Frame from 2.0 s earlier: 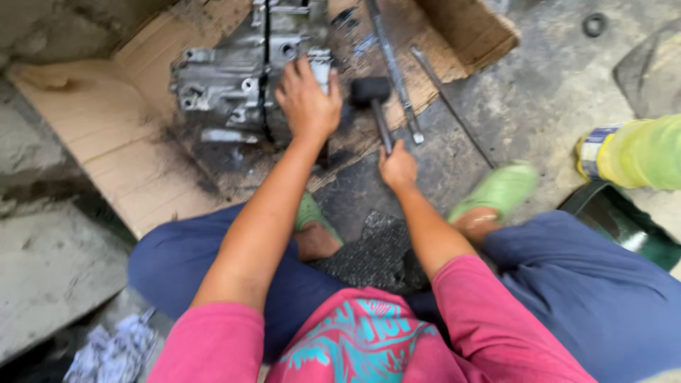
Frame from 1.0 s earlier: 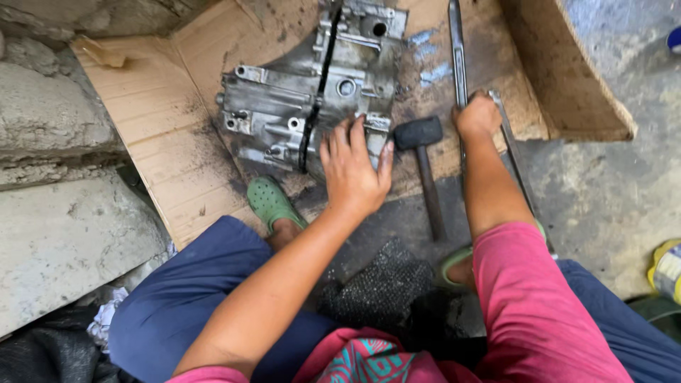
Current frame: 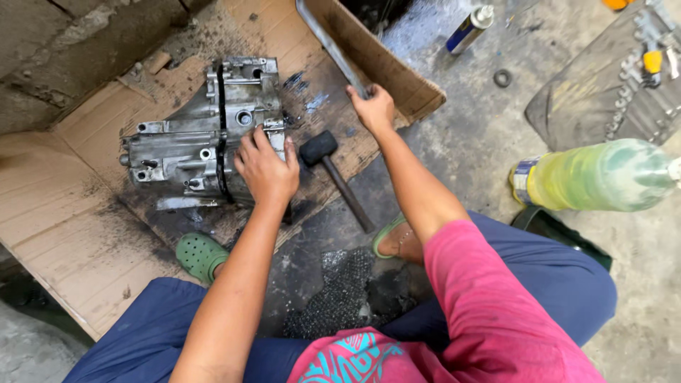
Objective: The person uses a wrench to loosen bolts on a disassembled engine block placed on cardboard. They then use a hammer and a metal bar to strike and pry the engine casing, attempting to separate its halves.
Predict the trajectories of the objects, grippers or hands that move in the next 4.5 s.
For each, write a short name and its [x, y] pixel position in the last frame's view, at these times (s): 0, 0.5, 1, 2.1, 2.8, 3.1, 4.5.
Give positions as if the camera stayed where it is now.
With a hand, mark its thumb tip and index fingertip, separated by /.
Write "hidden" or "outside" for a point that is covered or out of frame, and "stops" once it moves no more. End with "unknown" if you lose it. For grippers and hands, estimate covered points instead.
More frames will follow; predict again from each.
long flat metal pry bar: [340, 60] [328, 30] [316, 0] [317, 66] [339, 106] [344, 108] [359, 98]
silver metal engine casing: [211, 136] [208, 140] [215, 157] [221, 159] [216, 157] [214, 156] [220, 155]
left hand: [290, 140]/[260, 127] [297, 134]/[264, 121] [303, 142]/[293, 116] [308, 142]/[305, 120] [305, 146]/[300, 118] [301, 145]/[299, 115] [309, 142]/[303, 115]

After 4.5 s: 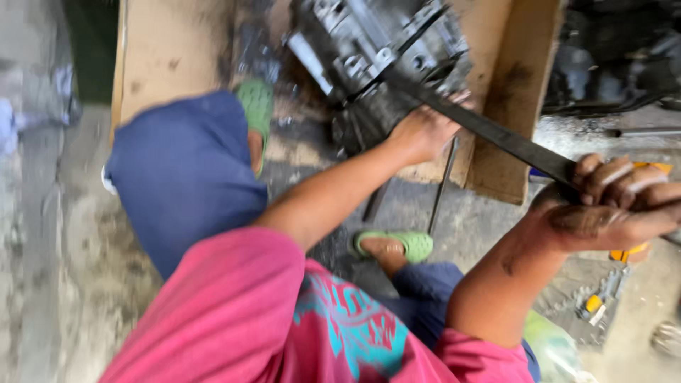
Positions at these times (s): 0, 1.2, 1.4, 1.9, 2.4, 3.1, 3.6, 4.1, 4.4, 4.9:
long flat metal pry bar: [537, 157] [577, 98] [582, 86] [534, 109] [536, 110] [534, 116] [538, 117] [524, 103] [534, 107] [534, 106]
silver metal engine casing: [381, 62] [375, 58] [376, 58] [376, 55] [378, 53] [378, 54] [393, 57] [404, 51] [408, 47] [401, 44]
left hand: [448, 133]/[466, 112] [447, 130]/[460, 121] [448, 133]/[457, 127] [438, 140]/[452, 127] [440, 132]/[454, 81] [442, 133]/[458, 88] [431, 137]/[446, 95] stops
right hand: outside/[641, 206] outside outside outside/[638, 151] outside/[643, 151] outside/[652, 166] [649, 141]/[626, 156] [613, 133]/[596, 146] [622, 129]/[594, 145] [639, 136]/[619, 152]

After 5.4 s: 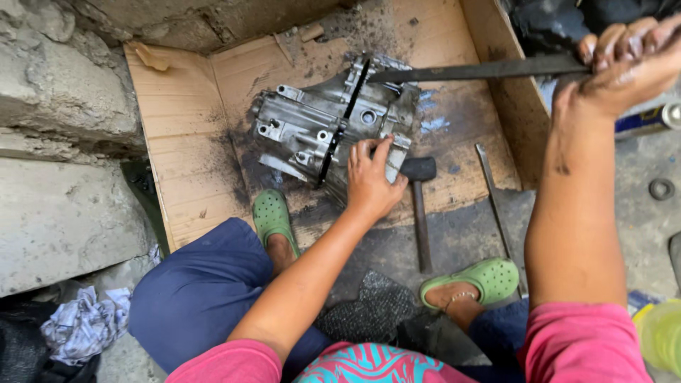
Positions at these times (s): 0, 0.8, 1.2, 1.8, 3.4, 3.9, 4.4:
long flat metal pry bar: [521, 68] [512, 89] [512, 90] [513, 82] hidden [492, 106] [485, 151]
silver metal engine casing: [338, 122] [337, 123] [334, 125] [336, 127] [320, 127] [326, 135] [338, 132]
left hand: [401, 175]/[390, 136] [397, 172]/[386, 134] [400, 173]/[389, 134] [399, 176]/[387, 137] [350, 134]/[319, 100] [380, 164]/[356, 124] [369, 173]/[362, 131]
right hand: outside/[653, 53] outside/[629, 82] outside/[650, 85] outside/[653, 63] unknown

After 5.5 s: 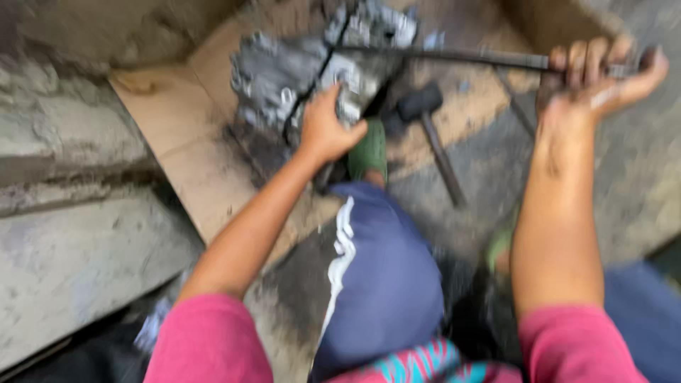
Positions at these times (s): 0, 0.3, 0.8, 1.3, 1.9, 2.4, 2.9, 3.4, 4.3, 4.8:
black rubber mallet: [432, 134] [432, 134] [432, 134] [432, 134] [434, 120] outside outside outside [676, 173] outside
long flat metal pry bar: [490, 59] [512, 50] [494, 56] [502, 53] [488, 52] [471, 48] [478, 49] [482, 43] [458, 56] [447, 57]
left hand: [364, 123]/[340, 80] [368, 123]/[342, 74] [491, 77]/[475, 5] [516, 67]/[497, 68] [501, 67]/[487, 62] [501, 61]/[485, 61] [500, 66]/[487, 59] [509, 51]/[496, 50] [496, 65]/[482, 65] [476, 70]/[463, 69]
right hand: [666, 50]/[614, 63] outside/[640, 53] [646, 41]/[628, 66] [512, 104]/[511, 104] [446, 155]/[465, 151] outside outside outside [660, 211]/[673, 187] outside

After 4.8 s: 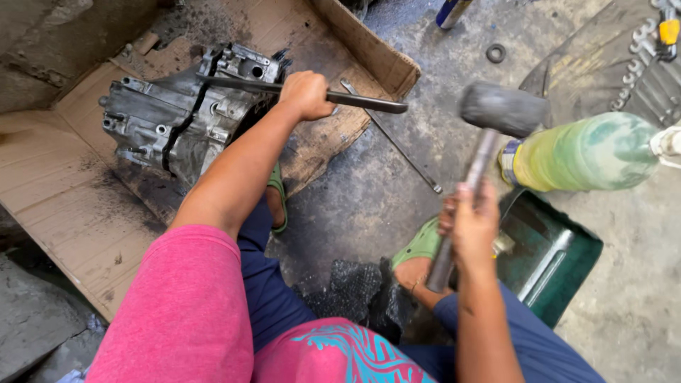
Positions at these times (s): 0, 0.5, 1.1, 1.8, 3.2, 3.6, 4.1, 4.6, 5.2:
black rubber mallet: [484, 157] [572, 170] [622, 173] [465, 166] [491, 160] [448, 174] [479, 165] [479, 158] [502, 163]
long flat metal pry bar: [304, 94] [314, 82] [306, 71] [303, 73] [314, 72] [313, 76] [312, 83] [313, 78] [315, 68]
left hand: [328, 102]/[319, 102] [348, 90]/[339, 88] [339, 82]/[329, 78] [332, 84]/[318, 79] [383, 81]/[373, 79] [384, 90]/[373, 84] [385, 98]/[377, 96] [385, 91]/[377, 86] [393, 73]/[380, 75]
right hand: [464, 183]/[470, 177] [523, 180]/[537, 163] [539, 160]/[543, 149] [445, 169]/[456, 141] [459, 181]/[483, 152] [434, 180]/[445, 168] [443, 180]/[457, 155] [443, 166]/[461, 142] [457, 160]/[476, 139]

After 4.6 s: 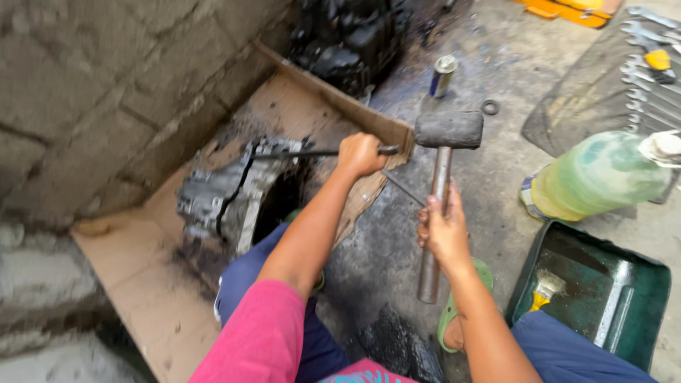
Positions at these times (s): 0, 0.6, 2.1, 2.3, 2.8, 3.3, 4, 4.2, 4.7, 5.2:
black rubber mallet: [442, 179] [455, 179] [488, 183] [501, 178] [480, 162] [490, 178] [502, 212] [471, 174] [463, 162] [504, 167]
left hand: [384, 153]/[378, 151] [386, 139]/[377, 142] [382, 140]/[373, 144] [380, 136]/[375, 138] [381, 137]/[377, 136] [381, 142]/[374, 142] [386, 147]/[379, 147] stops
right hand: [436, 200]/[450, 180] [449, 194]/[464, 177] [471, 202]/[495, 185] [485, 200]/[512, 183] [459, 188]/[486, 170] [456, 190]/[479, 170] [502, 180]/[495, 181] [458, 196]/[476, 181] [466, 187]/[471, 177] [501, 190]/[506, 180]

